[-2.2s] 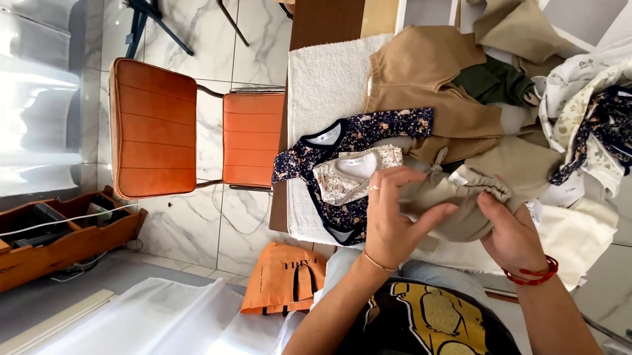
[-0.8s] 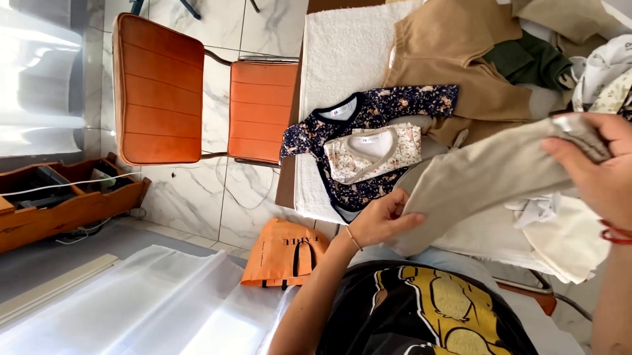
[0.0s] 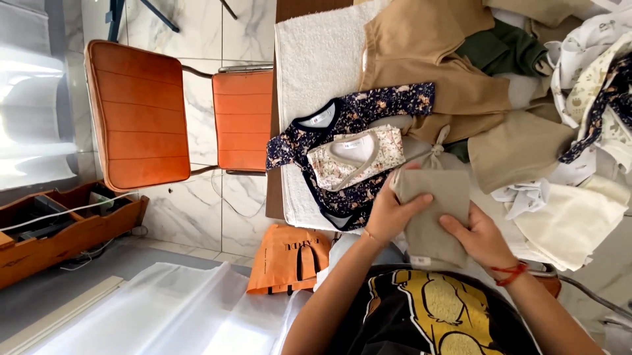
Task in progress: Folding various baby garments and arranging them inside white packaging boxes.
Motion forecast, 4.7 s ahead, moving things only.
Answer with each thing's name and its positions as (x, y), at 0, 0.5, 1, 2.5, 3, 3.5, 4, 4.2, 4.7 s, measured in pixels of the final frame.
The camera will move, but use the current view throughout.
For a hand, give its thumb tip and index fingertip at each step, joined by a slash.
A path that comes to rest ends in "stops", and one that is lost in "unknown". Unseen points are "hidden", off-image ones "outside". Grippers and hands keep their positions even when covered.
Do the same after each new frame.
beige baby pants: (434, 215) (422, 186) (422, 186) (422, 186) (422, 186) (422, 186) (422, 186) (419, 190) (377, 210)
white box with window lid: outside outside outside (351, 199) (363, 196) (349, 170) (340, 184) (332, 181) (328, 165)
left hand: (432, 200)/(418, 167) (417, 12)/outside outside (355, 237)/(289, 161) (347, 223)/(255, 193) (251, 216)/(264, 186) (310, 207)/(273, 183) (301, 203)/(285, 177) (273, 186)/(281, 171)
right hand: (440, 215)/(441, 197) (470, 199)/(472, 188) (485, 176)/(482, 157) (375, 246)/(362, 191) (385, 244)/(395, 172) (380, 219)/(376, 212) (434, 183)/(440, 165) (432, 186)/(444, 168) (403, 219)/(398, 190)

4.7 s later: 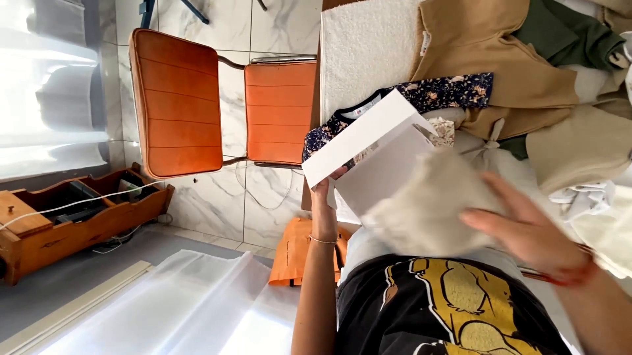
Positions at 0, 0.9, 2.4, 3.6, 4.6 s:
beige baby pants: (434, 205) (382, 193) hidden hidden hidden
beige knotted baby hat: (494, 166) (494, 166) (347, 216) (367, 195) (330, 209)
white box with window lid: (373, 158) (369, 175) (362, 189) (363, 178) (321, 197)
cream floral bodysuit with beige trim: (434, 133) (434, 133) (434, 133) (434, 133) (395, 158)
left hand: (323, 177)/(326, 163) (300, 181)/(318, 180) (325, 223)/(309, 233) (321, 190)/(303, 185) (263, 216)/(281, 206)
right hand: (465, 215)/(457, 185) (479, 193)/(496, 186) (384, 217)/(370, 198) (396, 214)/(387, 206) (409, 149)/(437, 132)

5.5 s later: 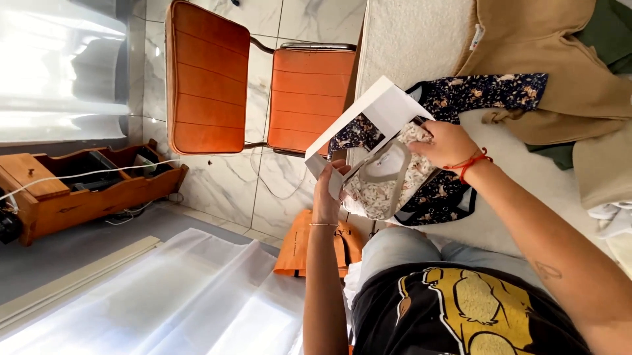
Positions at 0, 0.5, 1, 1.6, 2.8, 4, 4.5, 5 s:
white box with window lid: (367, 148) (378, 148) (385, 151) (393, 151) (397, 173) (398, 8) stops
cream floral bodysuit with beige trim: (388, 176) (394, 174) (408, 159) (418, 155) (386, 182) (385, 3) stops
left hand: (329, 166)/(343, 160) (335, 166)/(342, 159) (337, 169)/(344, 161) (339, 179)/(320, 171) (373, 209)/(368, 208) (527, 172)/(541, 168) (591, 234)/(592, 226) outside
right hand: (408, 148)/(420, 134) (421, 144)/(425, 137) (371, 190)/(392, 142) (373, 195)/(360, 180) (445, 155)/(453, 143) (586, 221)/(583, 206) outside outside

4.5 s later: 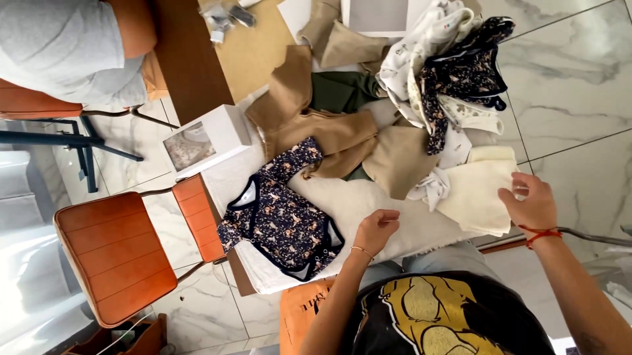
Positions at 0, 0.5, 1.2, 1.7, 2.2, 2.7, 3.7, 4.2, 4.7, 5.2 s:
cream baby pants: (478, 195) (471, 199) (513, 211) (478, 193) (483, 200) stops
cream bodysuit with green leaf print: (449, 94) (449, 94) (449, 94) (449, 94) (440, 92) (409, 45) (289, 230) (302, 221) (298, 214) (295, 215)
navy animal-print bodysuit: (462, 74) (462, 74) (462, 74) (462, 74) (462, 74) (459, 54) (379, 107) stops
white bodysuit with small gray print: (410, 54) (410, 54) (410, 54) (410, 54) (420, 32) (456, 104) stops
left hand: (395, 223)/(397, 215) (452, 198)/(457, 192) (540, 191)/(521, 176) (482, 176)/(478, 148) (419, 57)/(408, 60) (391, 42)/(392, 38) (179, 306)/(181, 297) (238, 299)/(239, 297) (312, 271)/(306, 259) (288, 271)/(282, 268)
right hand: (499, 189)/(510, 175) (482, 205)/(494, 204) (543, 200)/(546, 191) (505, 191)/(527, 165) (493, 124)/(513, 96) (487, 11)/(486, 11) (409, 213)/(400, 191) (412, 233)/(404, 231) (355, 269)/(349, 259) (449, 212)/(475, 206)

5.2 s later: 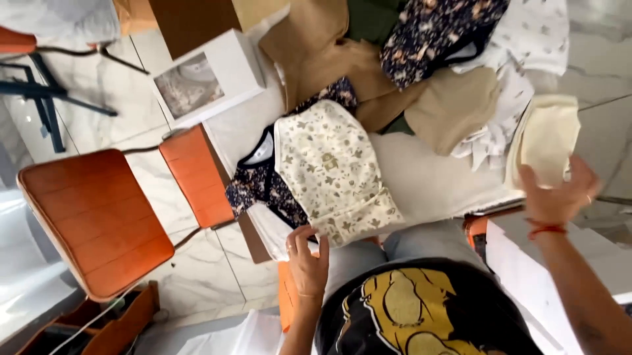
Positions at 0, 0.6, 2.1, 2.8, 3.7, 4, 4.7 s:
cream baby pants: (548, 138) (546, 145) (350, 205) (349, 212) (349, 212) (349, 212) hidden
cream bodysuit with green leaf print: (331, 173) (337, 170) (324, 156) (327, 156) (327, 172) (330, 171) (353, 217)
left hand: (325, 236)/(318, 233) (352, 226)/(351, 222) (283, 187)/(277, 178) (297, 149)/(274, 139) (274, 180)/(286, 173) (298, 178)/(286, 161) (328, 224)/(314, 209)
right hand: (518, 169)/(552, 161) (532, 174)/(546, 180) (369, 190)/(365, 166) (329, 133)/(334, 107) (359, 156)/(349, 157) (345, 166)/(344, 138) (364, 219)/(363, 192)

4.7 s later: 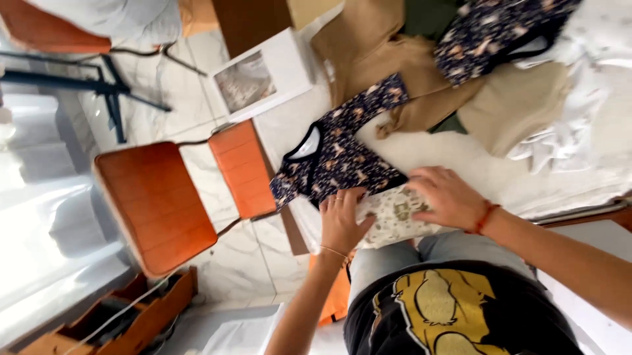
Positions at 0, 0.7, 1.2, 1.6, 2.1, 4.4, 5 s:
cream bodysuit with green leaf print: (397, 215) outside (592, 156) (613, 170) stops
navy animal-print bodysuit: (499, 35) (499, 35) (499, 35) (499, 35) outside (354, 151) (360, 167)
left hand: (372, 220)/(358, 204) outside (620, 136)/outside (543, 78)/(557, 52) (474, 3)/outside (262, 285)/(261, 281) (388, 230)/(411, 205)
right hand: (411, 217)/(410, 190) outside outside outside/(613, 127) (603, 47)/(617, 24) (540, 122)/(504, 125) (439, 195)/(426, 191)

